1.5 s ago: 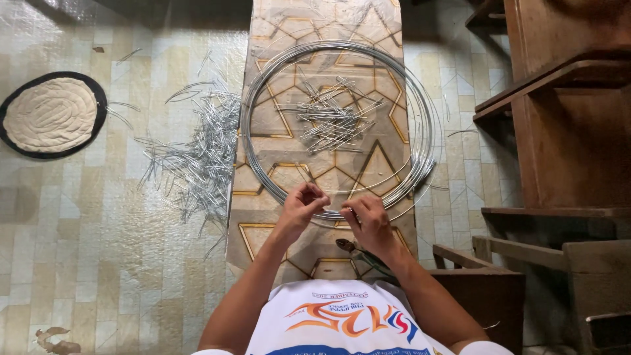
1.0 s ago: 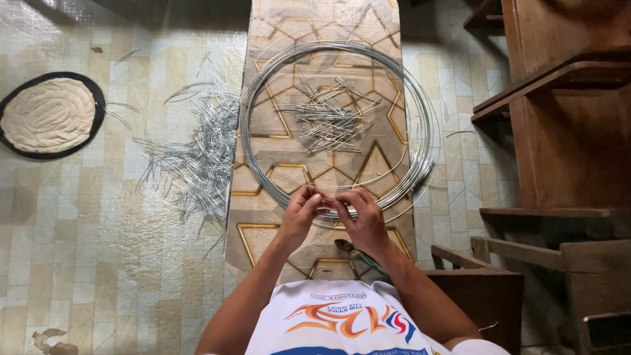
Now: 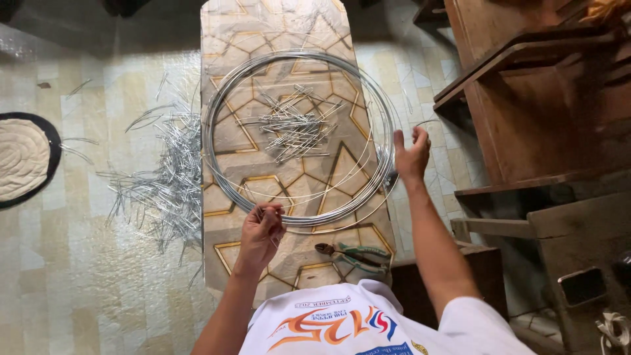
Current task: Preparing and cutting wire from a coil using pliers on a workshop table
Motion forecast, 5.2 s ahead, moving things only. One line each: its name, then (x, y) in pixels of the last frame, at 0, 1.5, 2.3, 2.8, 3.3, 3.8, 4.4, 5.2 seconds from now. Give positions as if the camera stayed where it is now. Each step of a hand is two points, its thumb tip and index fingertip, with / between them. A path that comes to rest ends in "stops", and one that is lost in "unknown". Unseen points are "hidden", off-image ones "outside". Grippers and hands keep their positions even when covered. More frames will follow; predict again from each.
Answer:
coil of silver wire: (300, 138) (302, 125) (300, 129) (295, 131) stops
small bunch of short wire pieces: (269, 226) (267, 229) (252, 227) (261, 228) (266, 227) (270, 225) (276, 210) (282, 211)
left hand: (270, 209)/(279, 206) (266, 209)/(274, 210) (247, 208)/(250, 208) (256, 206)/(260, 209) (263, 204)/(268, 205) (258, 203)/(268, 202) (263, 199)/(274, 198) (274, 202)/(283, 194)
right hand: (395, 132)/(414, 129) (364, 178)/(354, 186) (308, 279)/(301, 271) (283, 238)/(277, 214) (294, 228)/(290, 221) (300, 219)/(298, 215) (302, 216)/(300, 212) (297, 219)/(294, 215)

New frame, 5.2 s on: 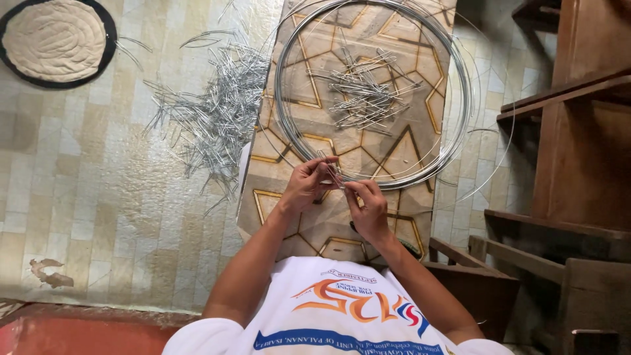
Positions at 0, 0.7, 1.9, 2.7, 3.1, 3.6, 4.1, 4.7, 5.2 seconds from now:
small bunch of short wire pieces: (332, 175) (336, 177) (328, 171) (331, 171) (331, 171) (331, 170) (340, 181) stops
left hand: (327, 163)/(336, 158) (328, 162)/(337, 160) (313, 150)/(320, 150) (312, 152)/(320, 153) (313, 154)/(321, 157) (318, 158)/(325, 159) (349, 183)/(350, 180) (347, 188)/(347, 184) (346, 187)/(344, 184)

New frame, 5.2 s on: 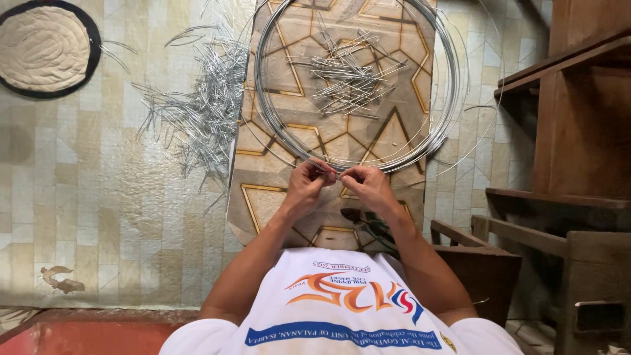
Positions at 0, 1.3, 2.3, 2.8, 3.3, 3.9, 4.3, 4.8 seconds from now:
small bunch of short wire pieces: (326, 173) (328, 174) (333, 175) (332, 174) (319, 189) stops
left hand: (332, 173)/(330, 170) (335, 174)/(334, 165) (343, 182)/(343, 173) (338, 177)/(337, 172) (363, 199)/(366, 191) (377, 204)/(369, 199) (371, 204)/(361, 203) (363, 193)/(353, 198)
right hand: (343, 178)/(339, 176) (342, 178)/(338, 177) (342, 179)/(341, 172) (341, 177)/(347, 166) (350, 194)/(373, 182) (365, 188)/(378, 187) (368, 187)/(377, 189) (357, 186)/(380, 180)

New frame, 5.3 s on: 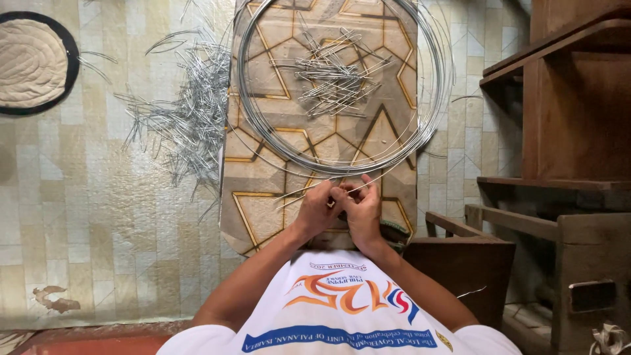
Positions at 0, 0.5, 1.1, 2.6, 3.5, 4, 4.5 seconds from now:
small bunch of short wire pieces: (307, 191) (305, 192) (305, 191) (306, 191) (308, 190) (311, 189) (320, 192)
left hand: (344, 198)/(333, 200) (342, 193)/(333, 195) (341, 192)/(335, 194) (340, 189)/(339, 187) (332, 191)/(343, 167) (343, 190)/(332, 187) (341, 196)/(330, 194)
right hand: (331, 190)/(361, 175) (334, 184)/(349, 179) (337, 181)/(345, 181) (345, 177)/(351, 179) (373, 173)/(364, 172) (382, 170)/(371, 169) (381, 174)/(373, 177)

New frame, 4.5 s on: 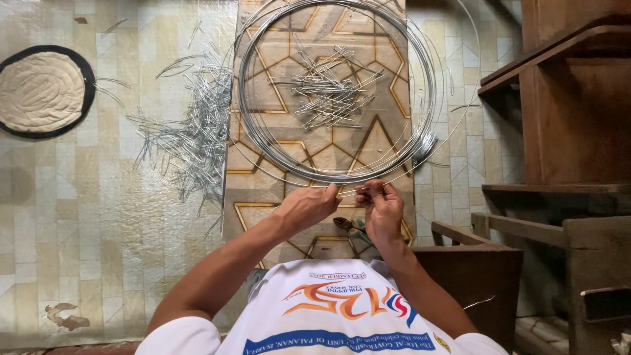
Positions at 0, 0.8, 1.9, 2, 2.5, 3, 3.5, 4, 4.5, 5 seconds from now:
left hand: (338, 203)/(327, 202) (334, 202)/(330, 199) (328, 198)/(322, 198) (327, 197)/(320, 196) (330, 196)/(323, 194) (323, 202)/(323, 201) (322, 212)/(320, 217) stops
right hand: (376, 182)/(369, 184) (374, 187)/(368, 188) (357, 192)/(358, 180) (350, 199)/(356, 190) (351, 191)/(349, 185) (350, 199)/(339, 197) (347, 206)/(336, 212) (346, 203)/(345, 208) (352, 205)/(346, 211) (343, 216)/(337, 208)

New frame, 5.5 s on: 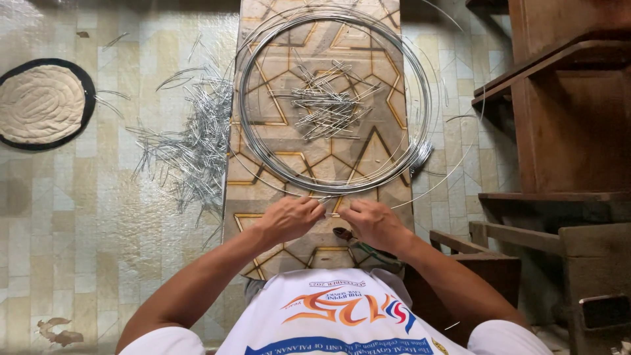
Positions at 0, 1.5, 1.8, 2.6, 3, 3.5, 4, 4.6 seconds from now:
green-handled cutting pliers: (367, 246) (367, 246) (367, 246) (366, 240) (361, 220) (359, 218) (359, 223) (353, 229)
small bunch of short wire pieces: (320, 201) (316, 202) (314, 203) (310, 208) (316, 204) (318, 202) (305, 206) (289, 212)
left hand: (320, 216)/(315, 215) (312, 214)/(321, 211) (324, 215)/(318, 214) (315, 193)/(317, 193) (317, 195)/(318, 196) (318, 196)/(319, 196) (321, 204)/(321, 206) (326, 221)/(351, 205)
right hand: (347, 218)/(343, 218) (339, 215)/(336, 217) (335, 214)/(334, 214) (369, 252)/(373, 249) (359, 222)/(354, 223) (360, 223)/(356, 225) (344, 240)/(354, 228) (342, 244)/(350, 247)

